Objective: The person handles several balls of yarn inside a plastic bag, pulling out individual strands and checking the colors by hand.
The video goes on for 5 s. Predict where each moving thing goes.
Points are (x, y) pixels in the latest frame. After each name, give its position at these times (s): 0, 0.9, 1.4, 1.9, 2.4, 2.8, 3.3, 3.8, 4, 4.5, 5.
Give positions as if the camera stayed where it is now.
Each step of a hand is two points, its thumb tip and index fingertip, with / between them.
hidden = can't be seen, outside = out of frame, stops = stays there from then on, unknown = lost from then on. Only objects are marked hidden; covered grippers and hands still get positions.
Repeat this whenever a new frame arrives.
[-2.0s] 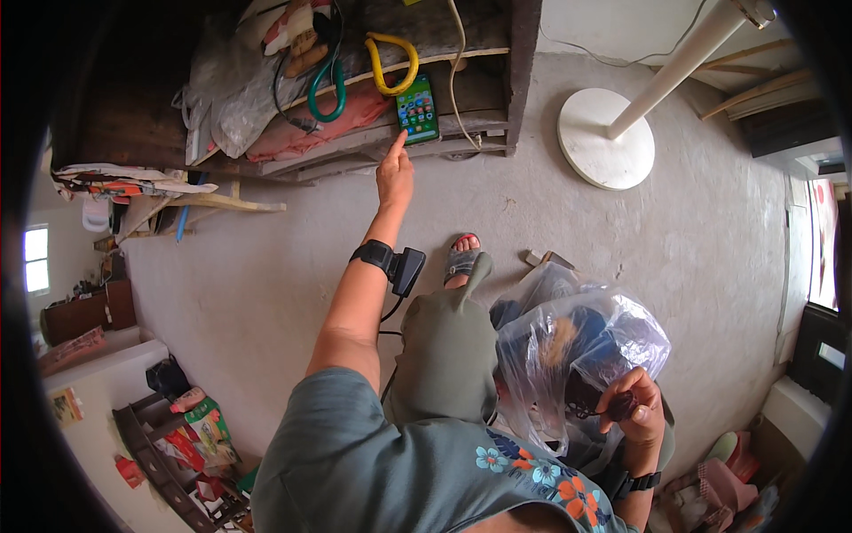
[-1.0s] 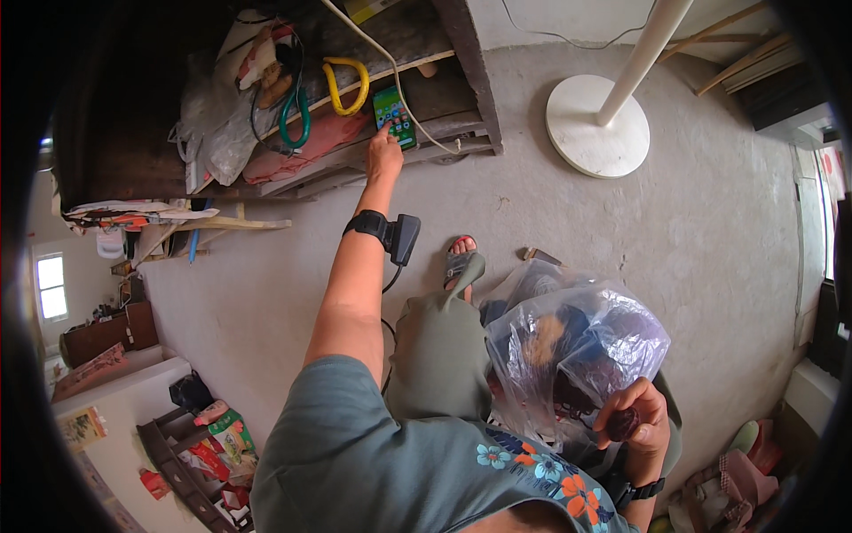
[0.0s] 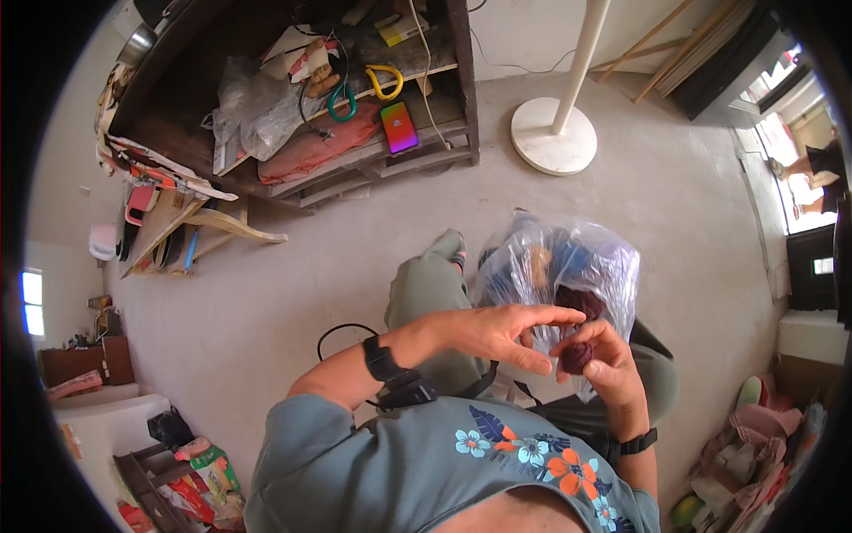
small maroon yarn ball: (575, 357) (581, 414) (604, 389) (575, 405) (590, 389) (606, 415) (667, 345) (649, 378) (674, 380) (654, 394) (612, 424)
large maroon yarn ball: (579, 302) (579, 302) (579, 302) (579, 302) (579, 302) (579, 302) (579, 302) (563, 355) (549, 354) (602, 301) (598, 335)
left hand: (547, 364)/(582, 313) (563, 385)/(565, 381) (559, 384)/(559, 383) (566, 385)/(563, 383) (551, 417)/(556, 413) (570, 384)/(574, 380) (585, 356)/(583, 357) (555, 375)/(580, 352) (535, 368)/(569, 350) (605, 312)/(615, 283) (585, 389)/(617, 343)
right hand: (591, 367)/(579, 339) (607, 406)/(581, 390) (620, 393)/(612, 378) (583, 404)/(574, 390) (585, 394)/(596, 380) (627, 408)/(609, 381) (675, 350)/(680, 335) (668, 369)/(648, 358) (700, 372)/(677, 356) (673, 388)/(658, 371) (625, 422)/(615, 406)

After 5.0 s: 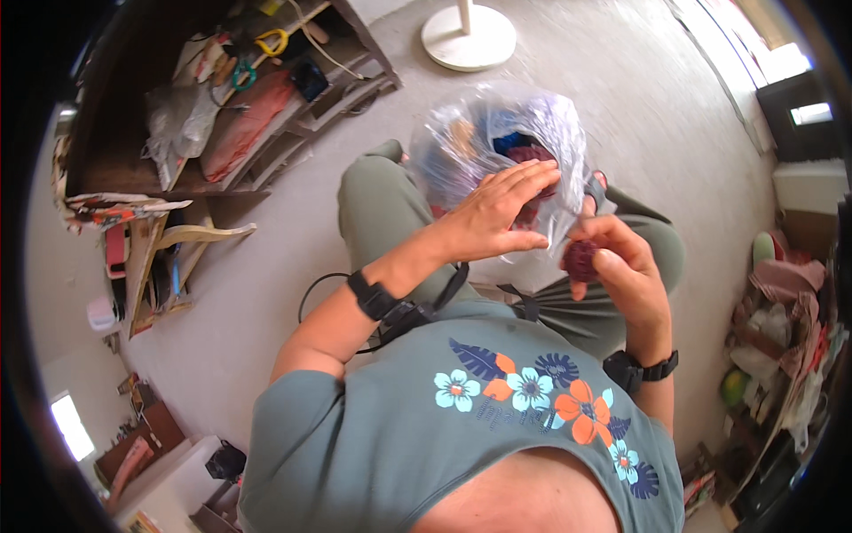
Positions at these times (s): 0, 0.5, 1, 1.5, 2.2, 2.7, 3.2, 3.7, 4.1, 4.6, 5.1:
black smartphone: (309, 79) (309, 79) (309, 79) (309, 79) (309, 79) (309, 79) (309, 79) (312, 80) (303, 122) (185, 125) (187, 98)
small maroon yarn ball: (582, 261) (591, 218) (583, 237) (607, 204) (707, 167) (674, 142) (638, 150) (630, 135) (625, 120) (621, 110) (619, 109)
large maroon yarn ball: (530, 180) (530, 180) (530, 180) (537, 168) (537, 153) (544, 171) (530, 183) hidden hidden hidden hidden
left hand: (545, 238)/(559, 176) (530, 258)/(541, 251) (541, 222)/(543, 225) (535, 194)/(533, 191) (549, 186)/(548, 174) (539, 192)/(550, 166) (315, 120)/(320, 122) (319, 106)/(320, 108) (305, 162)/(310, 158) (198, 165)/(199, 161) (190, 134)/(191, 132)
right hand: (596, 254)/(577, 239) (607, 214)/(592, 204) (604, 221)/(576, 219) (622, 201)/(603, 181) (737, 194)/(719, 128) (700, 146)/(675, 114) (651, 146)/(635, 133) (643, 129)/(627, 120) (637, 115)/(622, 106) (635, 104)/(618, 96) (632, 104)/(615, 96)

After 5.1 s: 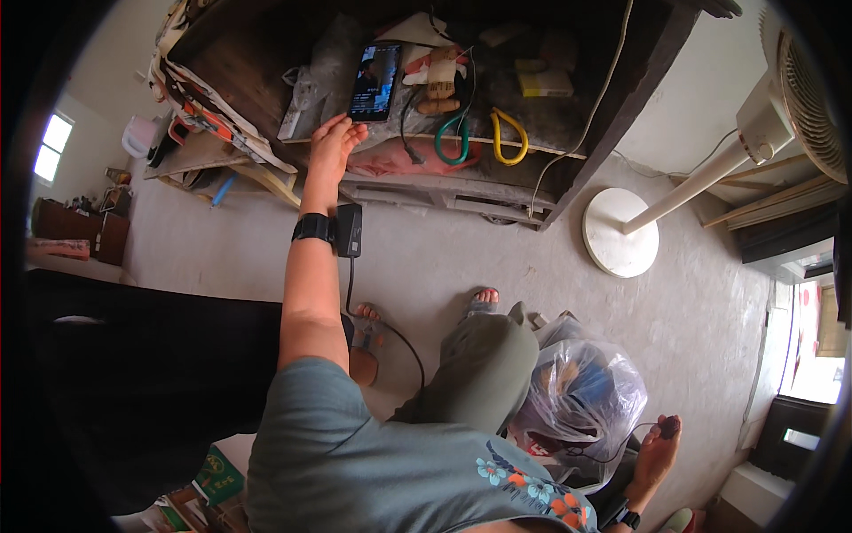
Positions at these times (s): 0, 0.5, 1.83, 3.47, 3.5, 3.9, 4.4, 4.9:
black smartphone: (375, 83) (387, 80) (386, 76) (373, 78) (373, 77) (390, 69) (385, 81) (385, 81)
left hand: (347, 119)/(349, 115) (364, 113)/(364, 109) (407, 56)/(374, 54) (394, 50)/(370, 45) (394, 49)/(370, 44) (421, 78)/(398, 68) (468, 97)/(432, 86) (458, 80)/(429, 63)

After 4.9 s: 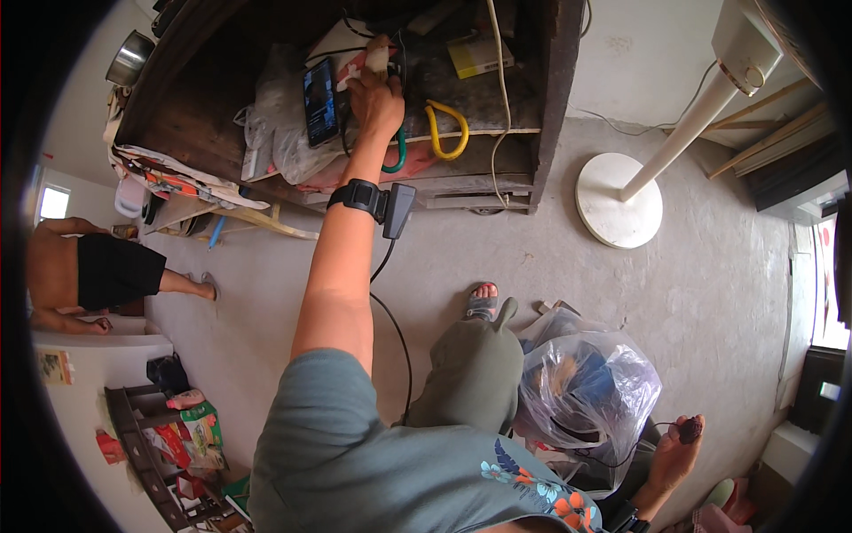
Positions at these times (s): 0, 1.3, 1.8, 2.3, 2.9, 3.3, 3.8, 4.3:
black smartphone: (319, 101) (337, 83) stops
small maroon yarn ball: (688, 432) (687, 433) (680, 444) (584, 490) (547, 510) (557, 521) (537, 516) (620, 499)
left hand: (397, 79)/(365, 69) (364, 102)/(323, 101) (320, 113)/(312, 104) (546, 498)/(590, 464) (517, 527)/(508, 526) (522, 505)/(527, 502) (539, 498)/(540, 495) (553, 455)/(545, 447)
right hand: (699, 436)/(700, 413) (696, 436)/(696, 415) (689, 451)/(692, 427) (601, 498)/(595, 471) (542, 514)/(549, 502) (564, 528)/(564, 511) (549, 516)/(545, 502) (625, 511)/(631, 487)

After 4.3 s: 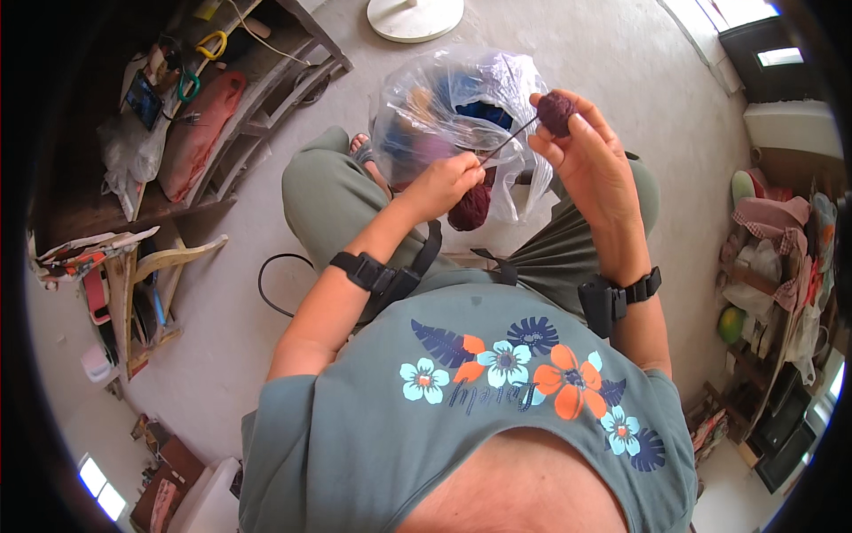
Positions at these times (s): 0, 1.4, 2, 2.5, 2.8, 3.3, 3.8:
small maroon yarn ball: (556, 113) (643, 130) (652, 147) (634, 149) (588, 175) (590, 161) (640, 118)
large maroon yarn ball: (469, 205) (536, 212) (526, 235) (516, 259) (480, 227) (448, 122) (495, 127)
left hand: (482, 174)/(475, 180) (517, 219)/(531, 210) (525, 215)/(530, 213) (514, 257)/(513, 244) (472, 238)/(481, 202) (454, 126)/(452, 100) (487, 126)/(453, 87)
right hand: (578, 118)/(553, 95) (660, 124)/(630, 111) (672, 142)/(641, 131) (652, 153)/(611, 133) (595, 173)/(582, 158) (610, 161)/(576, 148) (671, 122)/(605, 86)

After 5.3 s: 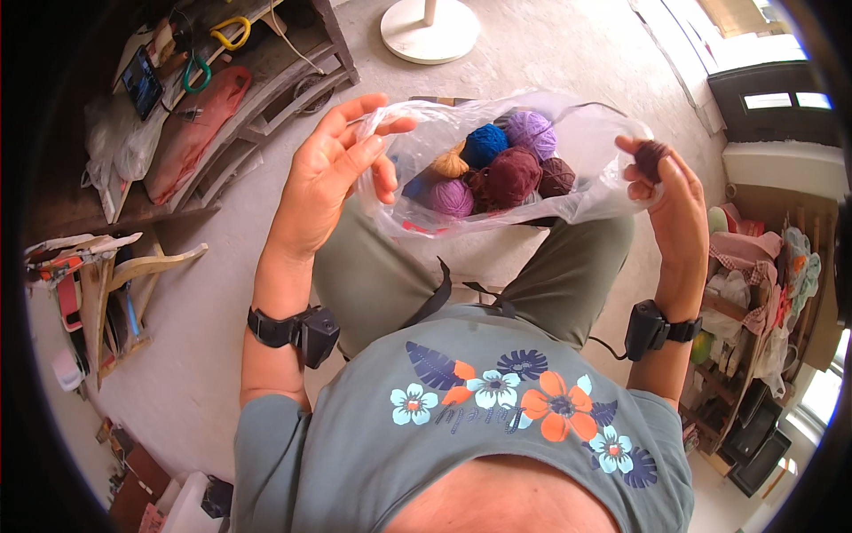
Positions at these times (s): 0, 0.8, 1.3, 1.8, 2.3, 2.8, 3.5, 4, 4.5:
small maroon yarn ball: (652, 160) (562, 211) (535, 221) (560, 225) (528, 250) (556, 205) (557, 207) (573, 249) (577, 182)
clear plastic bag of yarn balls: (499, 167) (547, 182) stops
left hand: (380, 135)/(390, 100) (549, 269)/(554, 180) (506, 259)/(509, 258) (503, 230)/(503, 231) (510, 219)/(509, 220) (515, 248)/(517, 236) (525, 245)/(531, 230) (517, 228)/(515, 224) (529, 215)/(526, 219)
right hand: (675, 150)/(643, 141) (587, 217)/(550, 181) (527, 238)/(531, 203) (575, 238)/(560, 201) (538, 248)/(528, 228) (547, 214)/(558, 183) (552, 216)/(564, 189) (601, 239)/(561, 211) (566, 187)/(578, 168)

